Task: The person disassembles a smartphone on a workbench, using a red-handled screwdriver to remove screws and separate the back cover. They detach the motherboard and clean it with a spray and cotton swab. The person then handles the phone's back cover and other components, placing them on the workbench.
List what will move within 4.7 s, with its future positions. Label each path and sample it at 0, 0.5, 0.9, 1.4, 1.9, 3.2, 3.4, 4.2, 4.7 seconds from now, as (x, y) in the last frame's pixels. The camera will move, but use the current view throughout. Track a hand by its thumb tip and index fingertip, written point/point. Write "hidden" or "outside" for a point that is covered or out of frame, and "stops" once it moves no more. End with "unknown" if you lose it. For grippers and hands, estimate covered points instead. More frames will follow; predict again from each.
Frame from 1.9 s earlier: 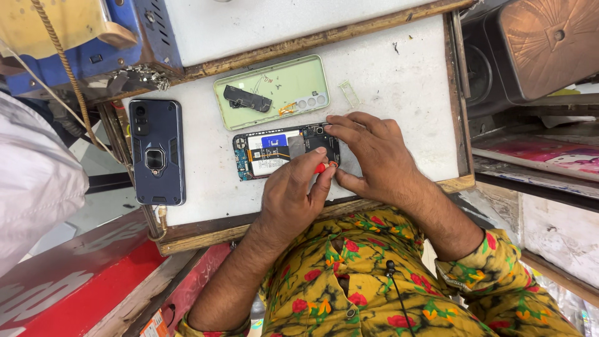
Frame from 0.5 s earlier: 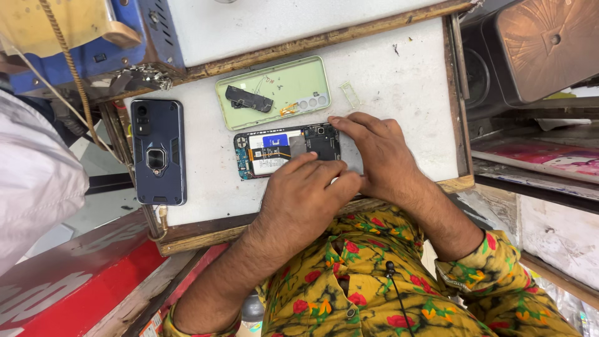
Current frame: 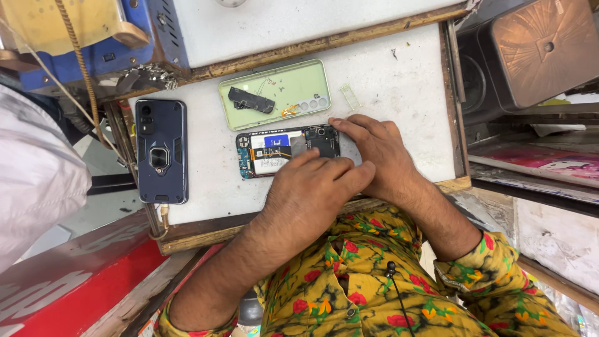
red-handled screwdriver: hidden hidden hidden hidden (306, 161) (280, 173) (283, 175) (308, 180) hidden
left hand: (348, 185)/(369, 165) (342, 179)/(363, 155) (341, 174)/(351, 163) (344, 180)/(362, 158) (323, 162)/(304, 131) (298, 173)/(272, 150) (302, 174)/(277, 151) (313, 194)/(323, 174) (312, 187)/(317, 170)
right hand: (343, 176)/(336, 123) (341, 174)/(336, 140) (342, 169)/(334, 121) (342, 167)/(334, 123) (336, 176)/(336, 129) (342, 172)/(340, 161) stops

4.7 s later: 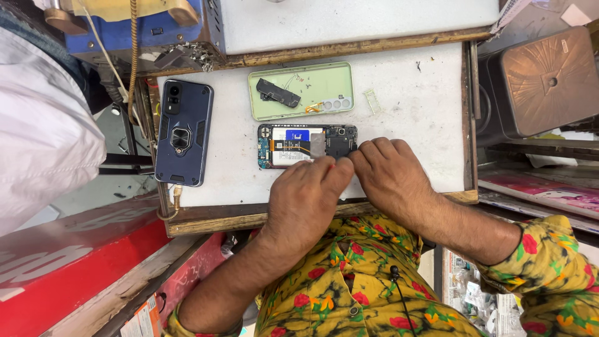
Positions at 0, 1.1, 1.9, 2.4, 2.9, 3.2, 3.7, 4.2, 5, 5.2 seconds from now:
red-handled screwdriver: hidden hidden hidden hidden hidden hidden hidden hidden (323, 158) (334, 170)
left hand: (337, 181)/(346, 163) (336, 182)/(353, 166) (335, 174)/(343, 159) (327, 172)/(346, 154) (337, 167)/(328, 151) (338, 164)/(332, 147) (342, 165)/(329, 146) (339, 165)/(338, 147) (320, 168)/(319, 151) (325, 172)/(328, 160)
right hand: (365, 174)/(362, 164) (364, 119)/(363, 116) (353, 164)/(346, 125) (351, 173)/(357, 133) (350, 172)/(358, 139) (349, 171)/(360, 140) (351, 174)/(360, 142) (349, 174)/(358, 144) (347, 175)/(351, 139) (351, 175)/(352, 142)

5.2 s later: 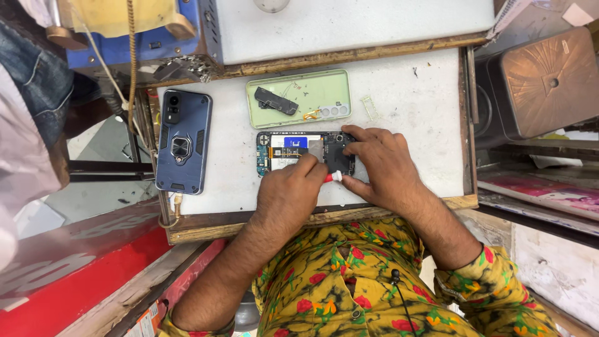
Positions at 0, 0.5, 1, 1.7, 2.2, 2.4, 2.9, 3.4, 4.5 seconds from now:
red-handled screwdriver: (329, 177) (333, 170) (290, 100) (275, 179) (274, 174) (273, 173) (273, 172) (273, 173) (279, 173)
black motherboard cover with grey film: (339, 153) (339, 153) (339, 153) (339, 153) (339, 153) (339, 153) (339, 153) (339, 153) (323, 147)
left hand: (320, 179)/(323, 168) (322, 177)/(319, 164) (294, 102)/(286, 91) (279, 169)/(278, 152) (269, 167)/(276, 149) (272, 166)/(276, 148) (276, 161)/(276, 147) (283, 161)/(278, 150) (279, 165)/(280, 151)
right hand: (346, 182)/(346, 150) (343, 182)/(346, 150) (343, 184)/(350, 154) (352, 171)/(347, 149) (361, 168)/(350, 154) (365, 166)/(351, 153) (365, 162)/(354, 149) (363, 163)/(351, 148) (346, 169)/(335, 152)

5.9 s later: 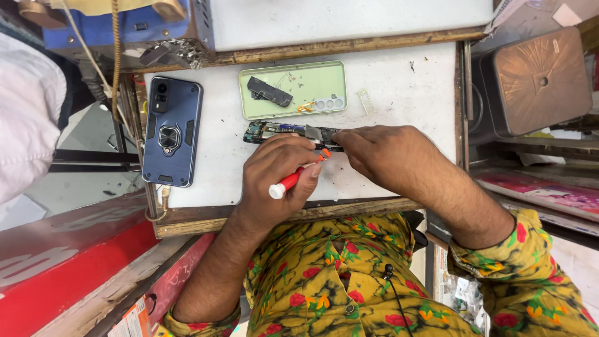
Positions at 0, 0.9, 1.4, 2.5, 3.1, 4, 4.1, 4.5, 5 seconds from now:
opened smartphone with exposed battery: (299, 136) (300, 135) (296, 152) (301, 154) (307, 146) (299, 151) (299, 149) (302, 148) (304, 145)
red-handled screwdriver: (297, 175) (316, 192) (278, 192) (262, 174) (255, 177) (235, 153) (236, 147) stops
black motherboard cover with grey film: (327, 135) (328, 134) (329, 140) (314, 83) stops
left hand: (321, 162)/(314, 157) (339, 189)/(324, 174) (290, 192)/(296, 172) (281, 176)/(271, 159) (271, 171)/(263, 157) (269, 194)/(246, 162) (268, 188)/(246, 157) (282, 170)/(276, 153) (326, 148)/(325, 133)
right hand: (355, 159)/(342, 136) (356, 154)/(344, 133) (355, 158)/(339, 138) (338, 71)/(340, 53) (354, 160)/(354, 121) (355, 148)/(350, 141) (355, 149)/(350, 143) (347, 170)/(352, 128) (358, 159)/(360, 118)

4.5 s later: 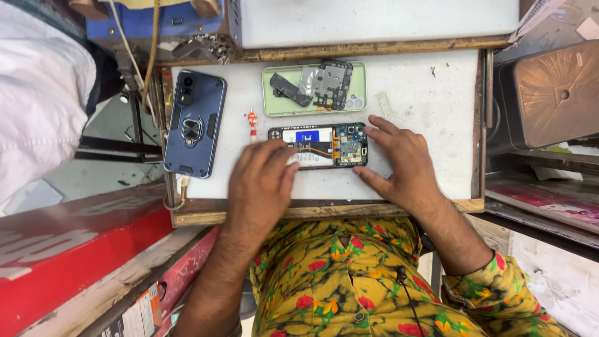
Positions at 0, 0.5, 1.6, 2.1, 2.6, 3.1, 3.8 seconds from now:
left hand: (297, 166)/(293, 149) (341, 147)/(342, 133) (314, 156)/(311, 148) (338, 152)/(339, 138) (339, 150)/(338, 138) (335, 151)/(335, 145) (343, 162)/(342, 150)
right hand: (360, 171)/(369, 129) (372, 161)/(378, 120) (372, 155)/(373, 123) stops

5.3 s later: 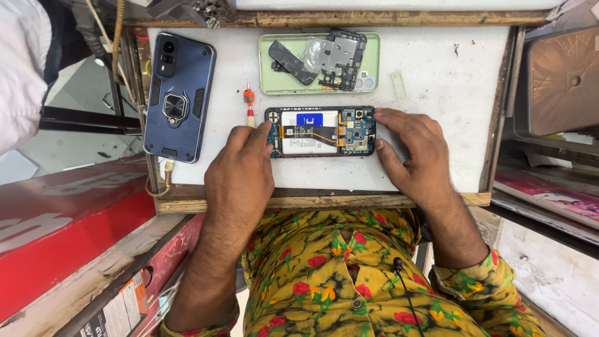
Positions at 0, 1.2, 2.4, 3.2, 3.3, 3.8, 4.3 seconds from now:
left hand: (269, 151)/(265, 124) (271, 180)/(266, 144) (259, 154)/(267, 131) (271, 143)/(263, 116) (269, 142)/(264, 116) (270, 146)/(265, 121) (271, 155)/(270, 127)
right hand: (379, 141)/(379, 116) (381, 143)/(379, 120) (359, 167)/(364, 127) (357, 166)/(363, 131) (359, 166)/(364, 131) (360, 166)/(366, 132) (428, 224)/(434, 197)

